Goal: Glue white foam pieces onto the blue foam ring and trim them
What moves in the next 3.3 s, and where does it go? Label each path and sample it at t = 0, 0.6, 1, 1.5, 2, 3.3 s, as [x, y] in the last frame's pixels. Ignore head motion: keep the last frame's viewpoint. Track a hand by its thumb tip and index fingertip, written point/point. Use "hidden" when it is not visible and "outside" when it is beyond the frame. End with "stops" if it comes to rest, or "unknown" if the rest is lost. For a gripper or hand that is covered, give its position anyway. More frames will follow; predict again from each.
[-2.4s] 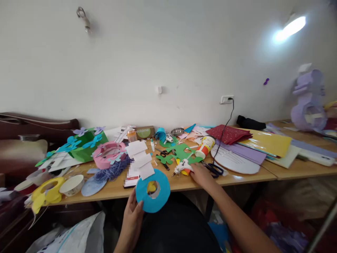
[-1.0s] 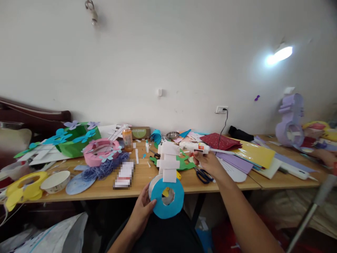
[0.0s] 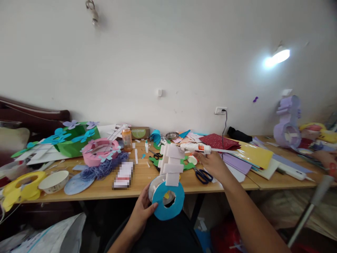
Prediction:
blue foam ring assembly with white foam tabs: [168, 188] [168, 189] [168, 188] [167, 187] [155, 179] [155, 178]
white hot glue gun: [199, 149] [200, 148] [200, 148] [200, 149] [195, 148] [185, 156]
left hand: [156, 202]/[152, 183] [157, 202]/[153, 183] [156, 202]/[152, 183] [155, 200]/[152, 182] [147, 192]/[144, 179] [146, 190]/[145, 179]
right hand: [192, 150]/[195, 156] [192, 150]/[194, 154] [193, 150]/[194, 153] [192, 151]/[194, 156] [190, 150]/[191, 156] [178, 158]/[180, 161]

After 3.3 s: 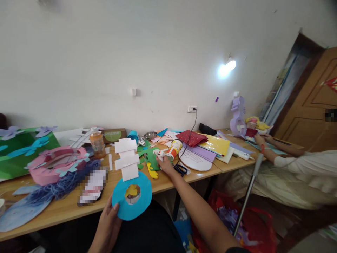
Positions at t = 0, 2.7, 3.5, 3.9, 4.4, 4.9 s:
blue foam ring assembly with white foam tabs: [131, 184] [137, 192] [134, 190] [131, 186] [134, 189] [136, 191]
white hot glue gun: [162, 155] hidden [157, 158] stops
left hand: [119, 199]/[119, 187] [125, 215]/[112, 195] [121, 210]/[110, 193] [117, 206]/[105, 190] [121, 208]/[111, 191] [124, 211]/[114, 192]

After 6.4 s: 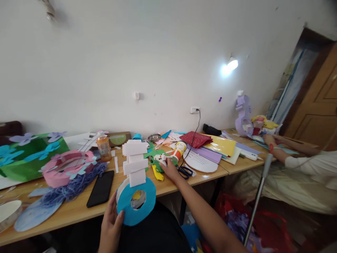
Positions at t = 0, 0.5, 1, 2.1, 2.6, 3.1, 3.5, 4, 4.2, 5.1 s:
blue foam ring assembly with white foam tabs: [136, 188] [133, 190] [107, 202] [126, 214] [131, 217] [131, 218] [111, 207] [115, 205] [118, 205] [136, 209]
white hot glue gun: [163, 160] [162, 160] [152, 170] stops
large dark-handled scissors: [185, 170] [185, 170] [185, 170] [185, 170] [185, 170] [185, 170] [185, 170] [189, 177] [187, 181] [172, 210]
white foam piece with cross strips: hidden hidden [123, 160] [145, 171] [145, 171] [146, 171] [121, 164] [125, 162] [124, 162] [151, 168]
left hand: [123, 207]/[116, 193] [116, 208]/[123, 195] [106, 211]/[117, 195] [113, 209]/[130, 209] [112, 218]/[131, 220] [112, 221]/[132, 217] [112, 212]/[124, 196] [111, 210]/[125, 197] [111, 208]/[125, 202] [117, 208]/[134, 205]
right hand: [161, 164]/[163, 159] [162, 161]/[168, 153] [168, 160]/[173, 152] [139, 193]/[136, 175] [144, 188]/[147, 198] [144, 187]/[147, 197] [177, 175]/[178, 172] [190, 178]/[193, 177] unknown

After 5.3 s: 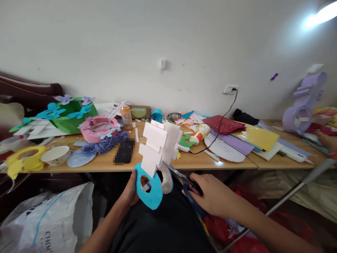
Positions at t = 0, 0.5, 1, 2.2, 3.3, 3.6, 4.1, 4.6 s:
blue foam ring assembly with white foam tabs: [153, 174] [154, 174] [154, 173] [149, 168] [150, 171] [150, 172] [151, 173] [152, 175]
large dark-handled scissors: [187, 184] [188, 181] [191, 178] [198, 170] [189, 173] stops
white foam piece with cross strips: [172, 143] [174, 143] [173, 141] [165, 137] [168, 140] [169, 140] [170, 142] [171, 144]
left hand: [137, 168]/[149, 172] [138, 169]/[150, 169] [139, 168]/[150, 169] [136, 163]/[146, 168] [136, 165]/[143, 169] [137, 165]/[145, 168] [140, 166]/[147, 168] [140, 169]/[147, 171]
right hand: [187, 191]/[194, 191] [187, 188]/[194, 190] [186, 184]/[193, 186] [179, 178]/[194, 180] [178, 182]/[196, 184] [177, 183]/[196, 188] [182, 179]/[195, 184] [183, 180]/[199, 183]

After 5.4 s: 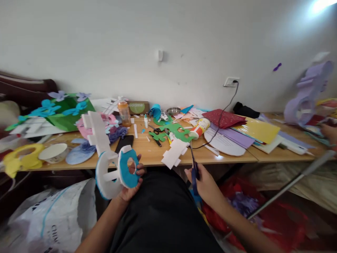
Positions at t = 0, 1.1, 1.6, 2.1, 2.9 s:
blue foam ring assembly with white foam tabs: [113, 163] [128, 145] [125, 148] [109, 154] [112, 159]
large dark-handled scissors: [194, 169] [215, 158] [194, 143] [176, 129] [176, 129]
small green foam cutout: [157, 137] [157, 137] [157, 137] [150, 139] [135, 143]
left hand: [133, 166]/[138, 154] [117, 154]/[122, 150] [115, 154]/[117, 150] [101, 164]/[101, 159] [101, 170]/[101, 163]
right hand: [187, 170]/[191, 171] [217, 165]/[220, 164] unknown

